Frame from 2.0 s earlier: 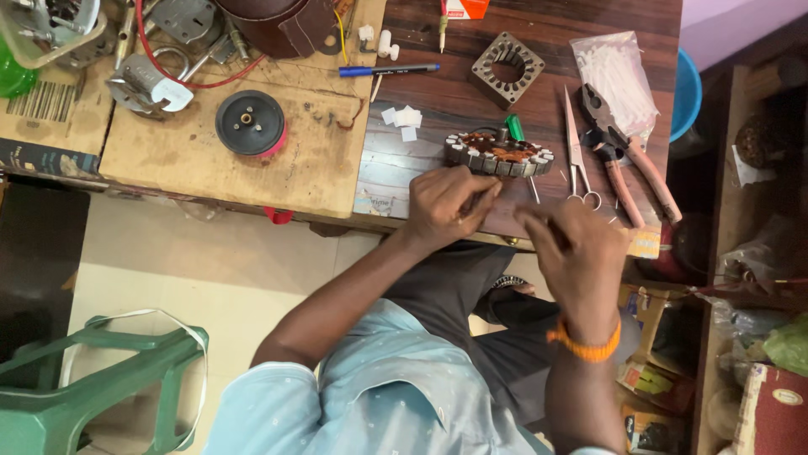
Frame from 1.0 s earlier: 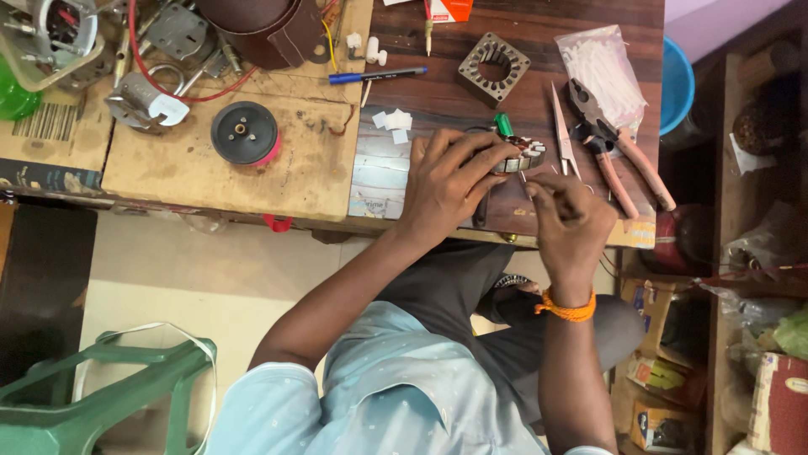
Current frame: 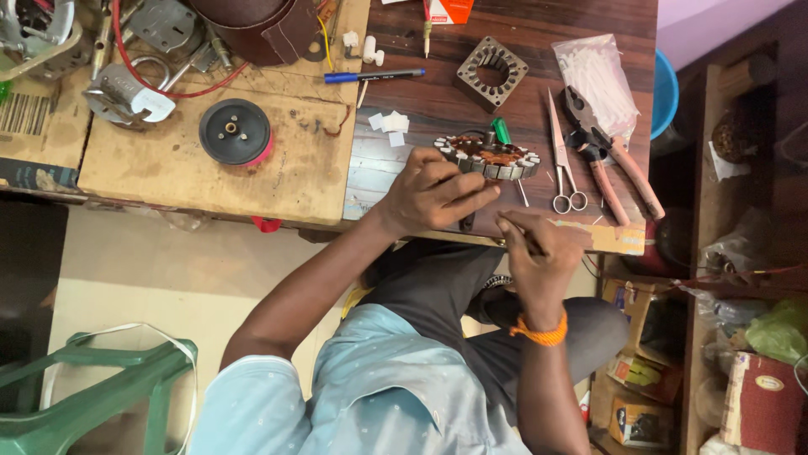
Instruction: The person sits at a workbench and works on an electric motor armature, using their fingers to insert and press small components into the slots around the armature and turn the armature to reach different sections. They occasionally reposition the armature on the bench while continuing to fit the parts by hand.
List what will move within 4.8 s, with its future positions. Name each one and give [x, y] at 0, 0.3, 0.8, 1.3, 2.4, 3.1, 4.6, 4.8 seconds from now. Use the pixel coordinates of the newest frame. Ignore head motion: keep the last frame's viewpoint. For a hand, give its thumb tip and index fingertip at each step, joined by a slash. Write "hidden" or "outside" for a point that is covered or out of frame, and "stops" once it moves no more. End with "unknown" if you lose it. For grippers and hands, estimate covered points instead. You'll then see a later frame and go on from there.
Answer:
round copper-wound motor armature with shaft: [486, 155] [475, 234] [438, 266] [487, 263] [483, 231] [492, 227] [497, 229] [490, 233]
left hand: [477, 199]/[496, 188] [472, 262]/[460, 267] [437, 288]/[423, 298] [494, 285]/[499, 268] [477, 254]/[467, 258] [495, 249]/[504, 230] [491, 260]/[490, 256] [484, 256]/[478, 255]
right hand: [503, 220]/[509, 215] [501, 276]/[506, 271] [458, 249]/[460, 247] [522, 244]/[522, 239] [507, 254]/[513, 249] [531, 250]/[535, 250] [512, 291]/[515, 286] [509, 248]/[514, 244]

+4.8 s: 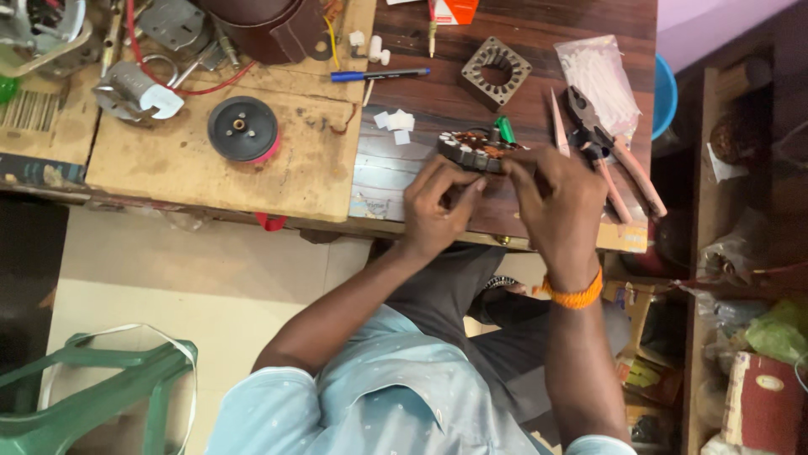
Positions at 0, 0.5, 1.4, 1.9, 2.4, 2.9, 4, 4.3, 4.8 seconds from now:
left hand: [481, 181]/[473, 178] [500, 176]/[508, 142] [498, 185]/[494, 181] [484, 174]/[473, 175] [492, 175]/[510, 143] [492, 186]/[521, 154] [487, 173]/[477, 177] [500, 176]/[516, 143] [492, 188]/[519, 177]
right hand: [510, 165]/[515, 157] [533, 138]/[535, 136] [520, 230]/[523, 218] [514, 126]/[515, 121] [528, 180]/[534, 179] [520, 194]/[525, 193] [514, 131]/[517, 128] [538, 153]/[543, 155] [506, 203]/[513, 202]

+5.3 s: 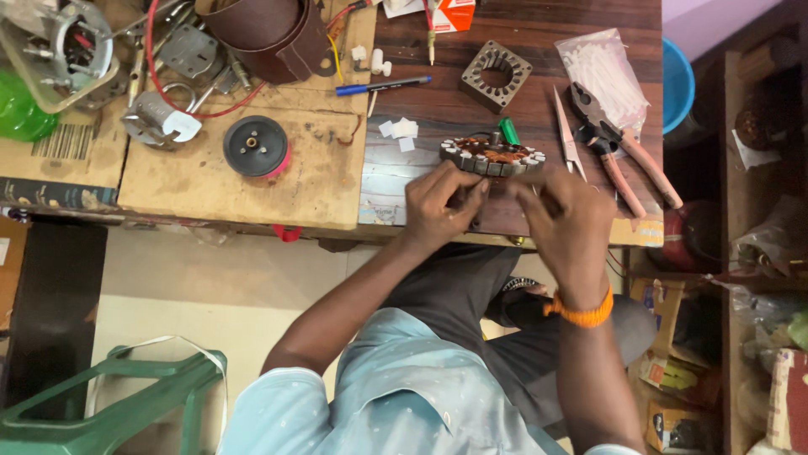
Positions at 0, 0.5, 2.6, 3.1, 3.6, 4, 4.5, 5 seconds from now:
round copper-wound motor armature with shaft: [492, 154] [498, 149] [485, 143] [519, 140] [498, 137] [516, 132] [513, 147] [511, 141]
left hand: [485, 181]/[474, 183] [506, 183]/[509, 154] [463, 161]/[485, 157] [507, 191]/[515, 177] [496, 168]/[491, 172] [526, 170]/[528, 135] [514, 173]/[531, 137] [497, 189]/[522, 177]
right hand: [517, 191]/[522, 182] [532, 137]/[531, 136] [467, 205]/[467, 187] [522, 224]/[529, 213] [519, 127]/[534, 128] [544, 121]/[546, 117] [534, 175]/[538, 165] [515, 214]/[517, 210]

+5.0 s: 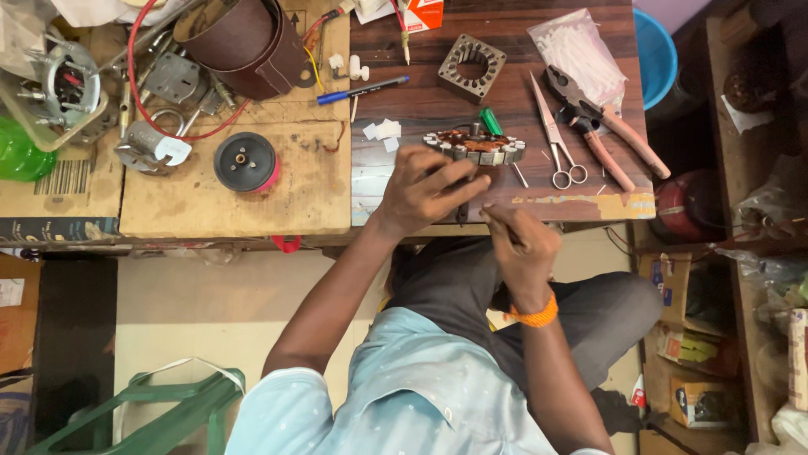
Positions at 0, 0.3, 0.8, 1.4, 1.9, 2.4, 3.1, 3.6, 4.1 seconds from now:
round copper-wound motor armature with shaft: [473, 144] [473, 147] [466, 143] [478, 147] [477, 141] [447, 149] [457, 143] hidden hidden
left hand: [467, 192]/[487, 179] [473, 180]/[467, 172] [469, 170]/[461, 169] [480, 171]/[490, 136] [473, 178]/[497, 160] [429, 180]/[443, 178] [448, 165]/[446, 160] unknown
right hand: [489, 215]/[490, 211] [499, 206]/[503, 198] [489, 120]/[494, 113] [506, 168]/[514, 160] [486, 187]/[489, 185] [438, 209]/[442, 202] [460, 215]/[460, 199] [459, 217]/[456, 205] [484, 222]/[483, 209]

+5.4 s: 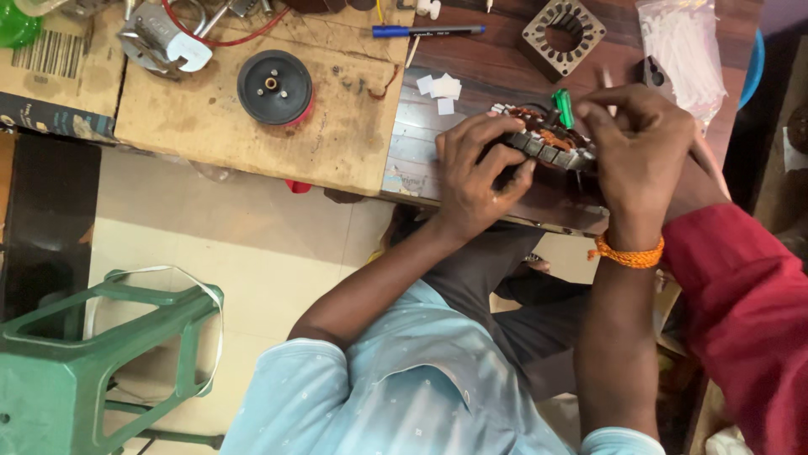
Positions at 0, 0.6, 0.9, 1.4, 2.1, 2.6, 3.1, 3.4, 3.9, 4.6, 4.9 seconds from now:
small white insulation paper square: hidden hidden hidden hidden hidden hidden hidden hidden [458, 217] [458, 217] [417, 189]
left hand: [529, 162]/[518, 160] [535, 175]/[564, 145] [536, 174]/[562, 144] [522, 184]/[530, 178] [534, 177]/[534, 164] [535, 172]/[561, 140] [528, 184]/[554, 177] [525, 189]/[542, 180] [523, 171]/[518, 174] [479, 200]/[492, 188] [399, 207]/[398, 179]
right hand: [580, 106]/[585, 102] [581, 184]/[587, 181] [544, 193]/[552, 187] [543, 224]/[551, 215] [576, 128]/[593, 141] [554, 188]/[565, 180] [537, 193]/[543, 192] [542, 218]/[551, 207] [552, 143]/[561, 137] [598, 135]/[607, 147] [597, 122]/[621, 151]

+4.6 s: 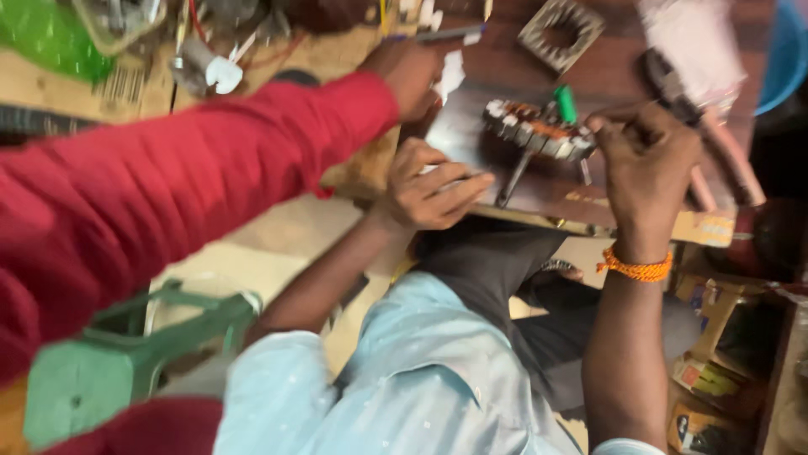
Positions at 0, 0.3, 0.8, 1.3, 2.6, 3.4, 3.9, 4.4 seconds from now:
small white insulation paper square: [429, 169] [411, 175] [413, 130] [415, 97] stops
left hand: [477, 189]/[486, 174] [406, 201]/[403, 174] [407, 175]/[410, 168] [466, 147]/[488, 121] [518, 162]/[512, 157] [538, 161]/[550, 127] [525, 176]/[531, 164] [525, 155]/[518, 158]
right hand: [596, 120]/[606, 132] [596, 109]/[622, 136] [593, 124]/[606, 138] [599, 135]/[610, 130] [549, 153]/[556, 146] [557, 171]/[567, 169] [537, 204]/[543, 200] [540, 114]/[549, 106]

